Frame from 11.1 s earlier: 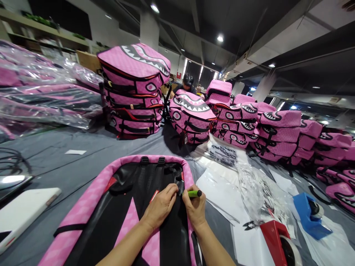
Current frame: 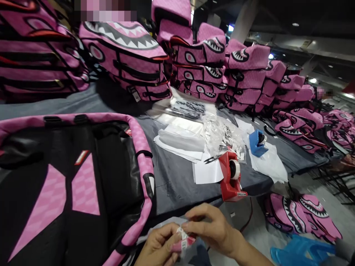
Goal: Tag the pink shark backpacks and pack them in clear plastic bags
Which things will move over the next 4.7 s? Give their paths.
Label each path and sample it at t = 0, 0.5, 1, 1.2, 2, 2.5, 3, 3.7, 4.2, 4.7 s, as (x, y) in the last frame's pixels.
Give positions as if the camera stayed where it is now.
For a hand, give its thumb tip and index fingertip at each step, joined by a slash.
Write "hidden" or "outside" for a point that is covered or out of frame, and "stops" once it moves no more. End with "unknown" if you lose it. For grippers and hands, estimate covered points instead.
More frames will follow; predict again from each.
crumpled white and pink cloth: (184, 239) (188, 233) (190, 228) (188, 238) (188, 249) (185, 241) (181, 229) (180, 224) (178, 227) (179, 226)
right hand: (193, 234)/(182, 223) (189, 243)/(185, 225) (191, 226)/(189, 221) (186, 229)/(186, 227) (184, 252)/(186, 242) (185, 231)/(186, 231) (187, 221)/(187, 224) (190, 226)/(193, 222) (186, 220)/(190, 217) (191, 223)/(192, 220)

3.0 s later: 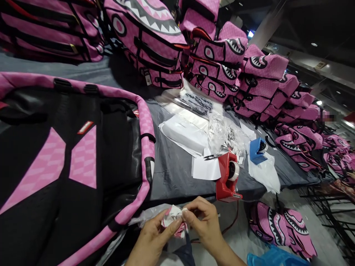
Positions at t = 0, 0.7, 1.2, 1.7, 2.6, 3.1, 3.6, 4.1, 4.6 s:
crumpled white and pink cloth: (174, 220) (174, 215) (170, 218) (173, 217) (174, 229) (173, 225) (169, 221) (172, 223) (172, 227)
left hand: (183, 219)/(183, 221) (183, 213)/(179, 210) (178, 214)/(174, 211) (180, 212)/(178, 210) (182, 222)/(178, 232) (179, 217)/(176, 223) (175, 213)/(173, 218) (178, 218)/(175, 219) (177, 225)/(177, 228)
right hand: (182, 213)/(181, 216) (183, 219)/(187, 215) (180, 213)/(183, 210) (185, 216)/(186, 213) (187, 219)/(183, 220) (185, 225)/(186, 224) (182, 226)/(179, 218) (186, 221)/(182, 220) (183, 217)/(186, 223)

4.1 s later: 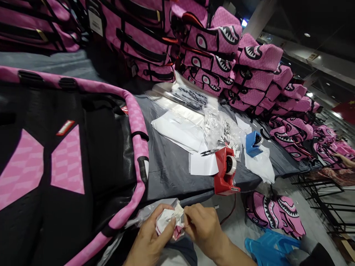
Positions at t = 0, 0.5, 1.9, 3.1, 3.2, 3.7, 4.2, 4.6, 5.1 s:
crumpled white and pink cloth: (171, 220) (171, 225) (170, 227) (170, 225) (170, 225) (171, 228) (170, 233) (169, 234) (169, 229)
left hand: (177, 215)/(174, 216) (177, 223)/(176, 225) (175, 224)/(173, 227) (171, 225)/(177, 221) (171, 227)/(177, 222) (172, 228)/(177, 225) (172, 232)/(174, 229) (175, 229)/(173, 228) (173, 227)/(174, 224)
right hand: (185, 217)/(182, 216) (183, 214)/(186, 219) (188, 217)/(185, 223) (184, 218)/(179, 216) (183, 218)/(179, 221) (182, 218)/(181, 229) (182, 222)/(183, 227) (184, 219)/(187, 226) (184, 225)/(179, 210)

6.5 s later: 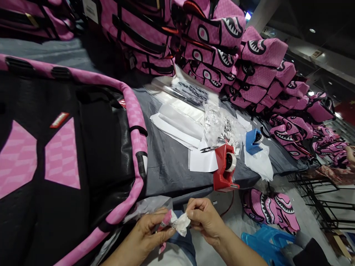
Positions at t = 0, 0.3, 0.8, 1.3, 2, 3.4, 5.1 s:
crumpled white and pink cloth: (175, 224) (170, 218) (168, 210) (171, 207) (173, 210) (174, 215) (171, 222)
left hand: (179, 230)/(170, 242) (178, 221)/(174, 223) (177, 208)/(171, 208) (177, 209)/(171, 206) (175, 214)/(169, 195) (173, 216)/(173, 213) (172, 214)/(167, 219)
right hand: (186, 213)/(191, 217) (193, 199)/(189, 196) (180, 214)/(179, 220) (179, 208)/(178, 210) (183, 205)/(186, 210) stops

